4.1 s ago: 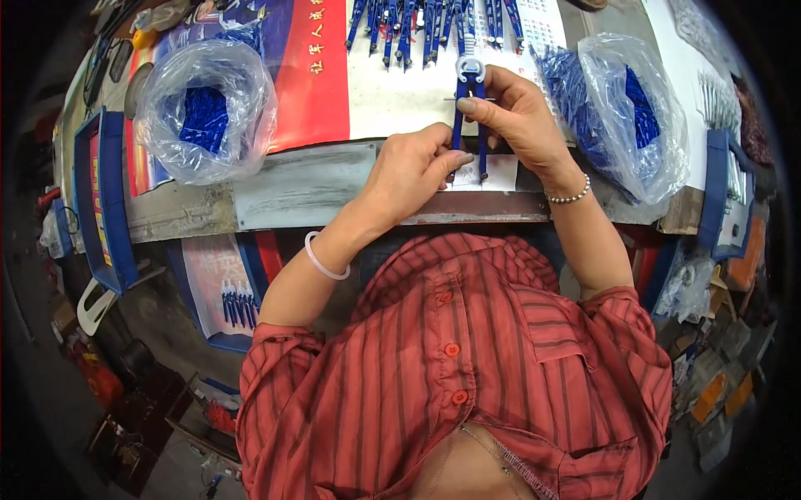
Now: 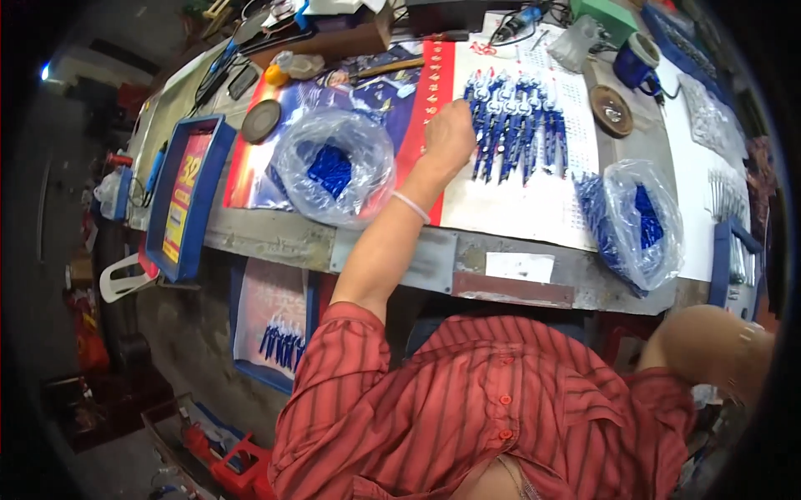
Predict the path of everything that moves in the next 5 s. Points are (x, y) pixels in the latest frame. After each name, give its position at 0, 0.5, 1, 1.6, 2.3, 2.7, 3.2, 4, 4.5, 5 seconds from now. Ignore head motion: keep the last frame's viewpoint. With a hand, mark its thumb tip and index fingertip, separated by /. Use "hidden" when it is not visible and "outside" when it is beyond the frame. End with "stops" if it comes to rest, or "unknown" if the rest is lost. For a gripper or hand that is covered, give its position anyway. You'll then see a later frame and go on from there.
blue drawing compass with white head: hidden (464, 110) (552, 252) (531, 275) (526, 277) (549, 263) (523, 256) (518, 270) (515, 272) (510, 271)
thin blue plastic strip: hidden hidden hidden hidden hidden (593, 279) (551, 275) (540, 286) (532, 298) (541, 285)
left hand: (470, 119)/(470, 111) (470, 127)/(470, 122) (513, 269)/(519, 240) (527, 288)/(538, 274) (526, 293)/(536, 276) (548, 282)/(557, 263) (532, 276)/(534, 252) (509, 269)/(528, 259) (502, 266)/(525, 262) (494, 261)/(520, 263)

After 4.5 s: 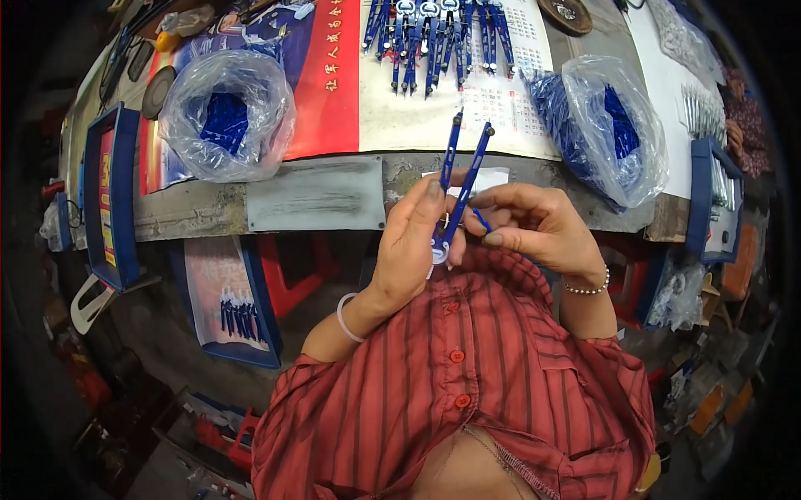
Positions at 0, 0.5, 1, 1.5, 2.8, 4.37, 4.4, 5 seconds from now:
blue drawing compass with white head: (454, 192) (448, 192) (458, 199) (457, 196) (362, 234) (384, 197) (387, 199) (422, 192)
thin blue plastic strip: (482, 221) (491, 204) (475, 191) (476, 174) hidden hidden hidden hidden
thin blue plastic strip: hidden hidden hidden hidden hidden (416, 161) (423, 168) (466, 202)
left hand: (434, 187)/(466, 177) (423, 183)/(460, 179) (436, 191)/(468, 185) (464, 213)/(469, 202) (351, 235)/(367, 240) (373, 208)/(382, 208) (376, 206)/(385, 206) (416, 208)/(420, 196)
right hand: (491, 237)/(477, 200) (489, 200)/(484, 186) (488, 182)/(481, 178) (477, 178)/(490, 151) (246, 127)/(244, 124) (428, 165)/(410, 156) (435, 170)/(415, 161) (465, 228)/(455, 191)

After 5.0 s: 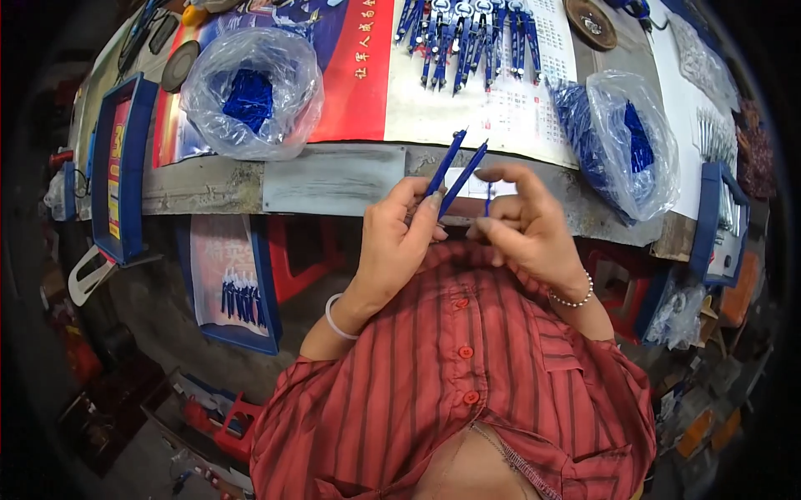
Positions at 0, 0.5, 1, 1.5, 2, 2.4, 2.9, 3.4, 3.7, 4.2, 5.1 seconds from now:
blue drawing compass with white head: (444, 186) (455, 211) (462, 202) (482, 214) (470, 203) (467, 208) (472, 205) (468, 206) (475, 205) (463, 207) (445, 177)
thin blue plastic strip: (488, 200) (465, 193) hidden hidden hidden hidden hidden hidden hidden hidden hidden
left hand: (438, 201)/(441, 190) (458, 224)/(466, 208) (450, 214)/(459, 203) (467, 227)/(469, 238) (453, 215)/(464, 223) (454, 220)/(462, 232) (456, 217)/(463, 230) (467, 210)/(465, 204) (478, 211)/(477, 201) (468, 216)/(469, 203) (474, 189)/(455, 158)
right hand: (485, 225)/(478, 188) (481, 188)/(477, 184) (486, 194)/(514, 154) (483, 183)/(473, 196) (459, 198)/(464, 208) (466, 176)/(467, 195) (470, 183)/(470, 203) (637, 151)/(640, 143) (630, 147)/(633, 142) (644, 138)/(646, 132) (496, 248)/(496, 186)

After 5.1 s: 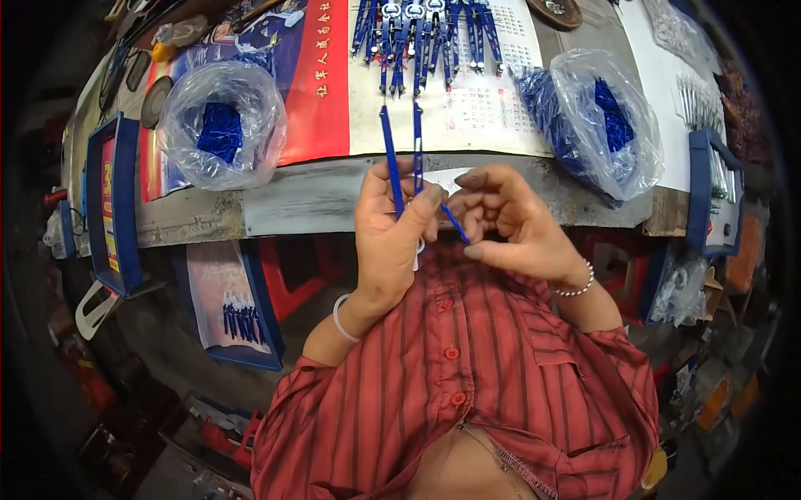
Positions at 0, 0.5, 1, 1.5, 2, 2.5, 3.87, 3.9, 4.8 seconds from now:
blue drawing compass with white head: (408, 185) (437, 195) (444, 205) (441, 204) (361, 236) (345, 245) (373, 217) (375, 216) (412, 216)
thin blue plastic strip: (456, 225) (469, 200) (462, 205) (463, 186) hidden hidden hidden hidden hidden
thin blue plastic strip: hidden hidden hidden hidden hidden hidden (361, 128) (372, 130) (421, 192)
left hand: (437, 194)/(416, 165) (455, 217)/(441, 183) (463, 228)/(453, 193) (451, 216)/(455, 203) (346, 230)/(370, 232) (331, 240)/(349, 246) (365, 225)/(377, 219) (366, 223)/(378, 216) (419, 226)/(421, 208)
right hand: (468, 250)/(460, 187) (487, 190)/(475, 185) (474, 189)/(462, 188) (465, 177)/(459, 167) (317, 122)/(303, 118) (247, 123)/(244, 118) (357, 131)/(357, 118) (366, 132)/(366, 121) (423, 190)/(425, 189)

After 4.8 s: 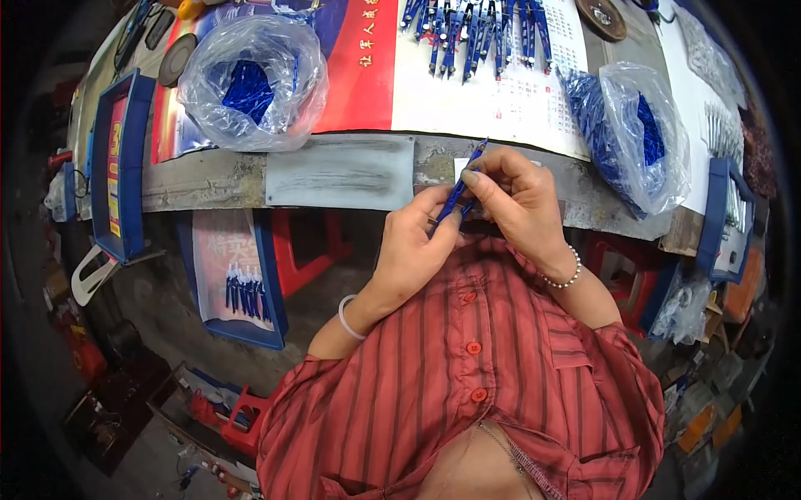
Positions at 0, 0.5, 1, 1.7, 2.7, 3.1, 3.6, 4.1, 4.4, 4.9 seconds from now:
blue drawing compass with white head: (452, 201) (476, 198) (490, 212) (481, 204) (467, 213) (472, 216) (474, 216) (476, 210) (469, 212) (511, 107)
left hand: (456, 212)/(459, 194) (458, 211)/(466, 198) (475, 224)/(482, 228) (469, 212)/(474, 224) (456, 212)/(464, 229) (459, 212)/(470, 230) (481, 221)/(479, 176) (476, 217)/(476, 166) (470, 215)/(481, 181) (474, 143)/(482, 134)
right hand: (469, 176)/(470, 176) (486, 190)/(503, 156) (488, 180)/(494, 209) (477, 173)/(486, 198) (478, 198)/(478, 194) (496, 176)/(488, 188) (497, 177)/(499, 170) (485, 186)/(490, 189) (495, 193)/(501, 175) (527, 162)/(531, 157)

